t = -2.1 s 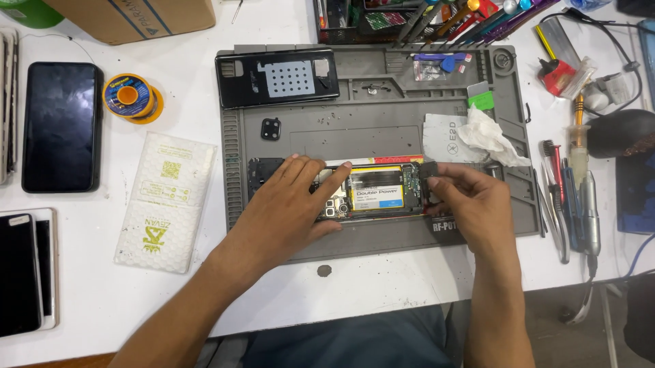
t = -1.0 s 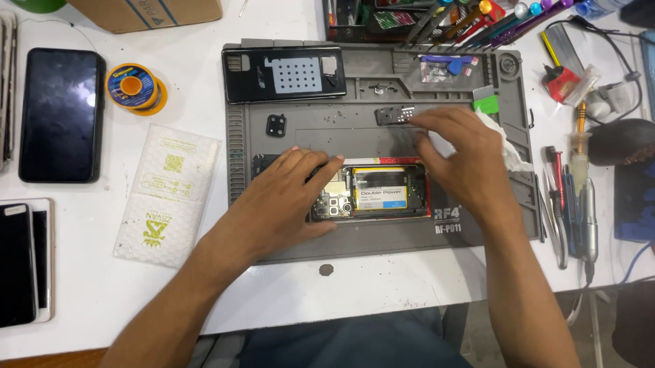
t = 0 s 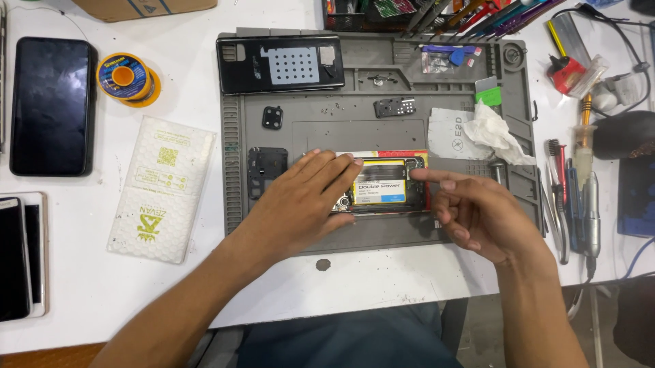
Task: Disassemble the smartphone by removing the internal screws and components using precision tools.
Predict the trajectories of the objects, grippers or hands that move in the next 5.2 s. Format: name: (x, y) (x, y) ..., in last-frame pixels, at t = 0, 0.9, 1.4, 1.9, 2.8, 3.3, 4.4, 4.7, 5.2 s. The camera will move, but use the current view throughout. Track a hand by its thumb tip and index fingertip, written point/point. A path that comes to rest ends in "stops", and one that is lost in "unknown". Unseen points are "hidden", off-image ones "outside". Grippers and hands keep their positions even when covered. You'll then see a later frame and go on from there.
black flex cable with orange ends: (382, 173) (375, 142) (372, 126) stops
yellow and white phone battery: (380, 184) (380, 184) (380, 184) (380, 182) (467, 103) (449, 110) (437, 117) stops
translucent ESD sheet: (455, 134) (455, 134) (455, 134) (455, 134) (455, 134) hidden (498, 139) (483, 109) (470, 120)
silver precision screwdriver: (498, 174) (498, 174) (498, 174) (498, 174) (498, 174) (498, 174) (498, 174) (498, 174) (480, 193)
left hand: (350, 220)/(359, 165) (327, 163)/(328, 127) (345, 215)/(355, 168) (355, 191)/(352, 195) (357, 220)/(357, 158) (346, 219)/(353, 151) (344, 220)/(352, 151) (335, 225)/(347, 148) (321, 224)/(321, 156)
right hand: (444, 187)/(415, 174) (398, 124)/(392, 117) (390, 197)/(393, 168) (386, 215)/(396, 156) (481, 112)/(477, 108) (455, 134)/(469, 103) (522, 141)/(518, 146) (503, 127)/(489, 122) (488, 199)/(493, 189)

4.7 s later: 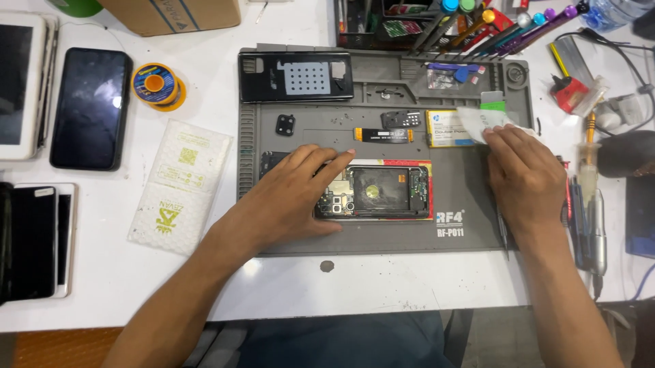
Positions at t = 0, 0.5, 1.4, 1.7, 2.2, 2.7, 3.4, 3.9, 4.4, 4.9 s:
translucent ESD sheet: (483, 123) (471, 133) stops
silver precision screwdriver: (501, 227) (472, 198) (399, 206) (443, 225) (483, 225) (481, 227) (467, 196) stops
black motherboard cover: (273, 166) (273, 166) (297, 162) (276, 144) (393, 122) (385, 128) stops
left hand: (338, 228)/(351, 155) (324, 226)/(326, 161) (313, 169)/(293, 155) (293, 153)/(278, 146) (408, 108)/(412, 91) (351, 150)/(348, 127) (325, 227)/(317, 166) (322, 230)/(318, 164) (322, 231)/(318, 161) (325, 233)/(316, 159)
right hand: (502, 140)/(488, 135) (488, 210)/(494, 201) (420, 210)/(440, 167) (451, 219)/(462, 183) (482, 218)/(502, 190) (485, 216)/(502, 190) (372, 221)/(364, 184) (383, 217)/(358, 191) (384, 216)/(360, 190) (379, 216)/(356, 189)

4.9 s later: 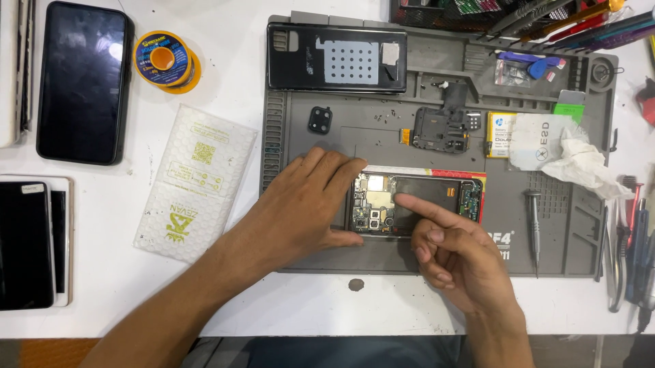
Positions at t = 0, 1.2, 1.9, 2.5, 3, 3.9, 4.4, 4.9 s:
left hand: (360, 247)/(359, 165) (367, 246)/(367, 164) (374, 234)/(373, 177) (381, 180)/(360, 191) (384, 177)/(373, 187) (359, 240)/(378, 166) (357, 240)/(377, 163) (357, 239)/(380, 161)
right hand: (428, 238)/(398, 198) (397, 194)/(391, 188) (523, 205)/(533, 204) (535, 255)/(540, 261) (526, 255)/(531, 259) (392, 189)/(409, 189) (397, 181)/(412, 192) (403, 182)/(403, 171)

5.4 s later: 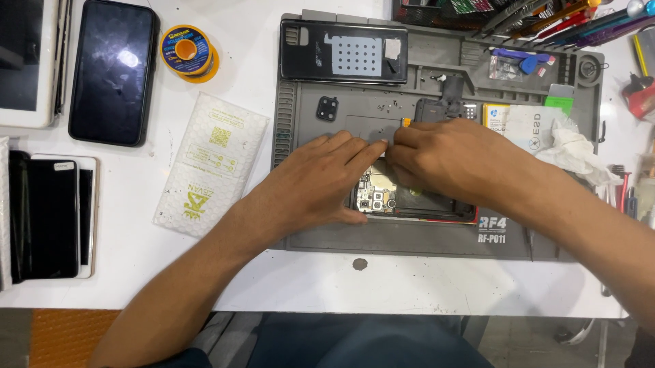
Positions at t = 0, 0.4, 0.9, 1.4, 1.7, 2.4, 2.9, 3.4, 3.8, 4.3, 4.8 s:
opened smartphone chassis: (414, 189) (414, 188) (416, 189) (416, 192) (415, 192) (427, 185) (430, 186) (442, 186) (420, 188) stops
red precision screwdriver: (624, 194) (624, 194) (624, 194) (624, 194) (624, 194) (624, 194) (637, 194) (638, 180) (561, 180) (468, 190) (449, 241)
left hand: (362, 220)/(379, 146) (360, 220)/(380, 144) (362, 222)/(382, 145) (362, 223)/(382, 148) (362, 225)/(382, 149) (408, 225)/(394, 213) (409, 235)/(392, 221) (386, 173)/(374, 159) (375, 221)/(389, 148) (378, 218)/(385, 155) (378, 220)/(385, 153)
right hand: (388, 163)/(411, 164) (388, 169)/(402, 159) (402, 219)/(401, 215) (396, 218)/(404, 225) (395, 223)/(399, 220) (625, 255)/(628, 251) (627, 216)/(633, 212) (626, 191)/(631, 188) (548, 182)/(556, 157) (454, 190)/(457, 187) (419, 237)/(429, 239)

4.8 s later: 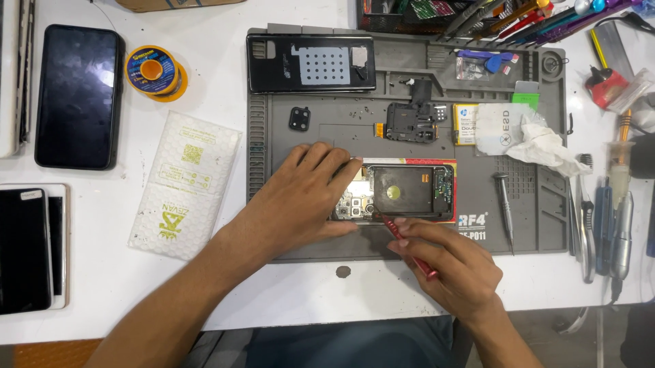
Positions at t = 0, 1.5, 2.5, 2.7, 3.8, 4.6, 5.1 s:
red precision screwdriver: (409, 248) (400, 229) (483, 225) stops
left hand: (355, 228)/(356, 162) (356, 228)/(357, 161) (359, 227)/(367, 152) (362, 232)/(370, 150) (340, 227)/(362, 136) (345, 226)/(358, 140) (346, 225)/(358, 142)
right hand: (393, 243)/(402, 246) (407, 246)/(407, 236) (435, 212)/(453, 200) (355, 224)/(367, 206) (366, 217)/(371, 212) (362, 215)/(364, 206) (371, 220)/(365, 213)

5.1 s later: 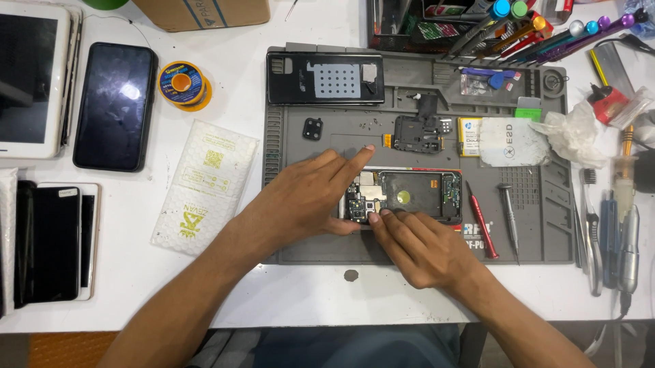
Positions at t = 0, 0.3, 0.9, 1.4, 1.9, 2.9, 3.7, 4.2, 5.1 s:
opened smartphone chassis: (403, 197) (404, 198) (407, 195) (421, 199) (422, 199) (416, 200) stops
left hand: (356, 229)/(368, 150) (356, 230)/(367, 152) (362, 227)/(364, 163) (360, 215)/(378, 173) (360, 215)/(378, 179) (367, 214)/(378, 177) (368, 210)/(377, 173) stops
right hand: (380, 224)/(374, 216) (382, 227)/(378, 220) (375, 229)/(385, 163) (595, 64)/(594, 64) (565, 80)/(562, 89) (400, 180)/(394, 174) (391, 181)/(392, 175) (393, 181)/(393, 175) (410, 147)/(413, 121)

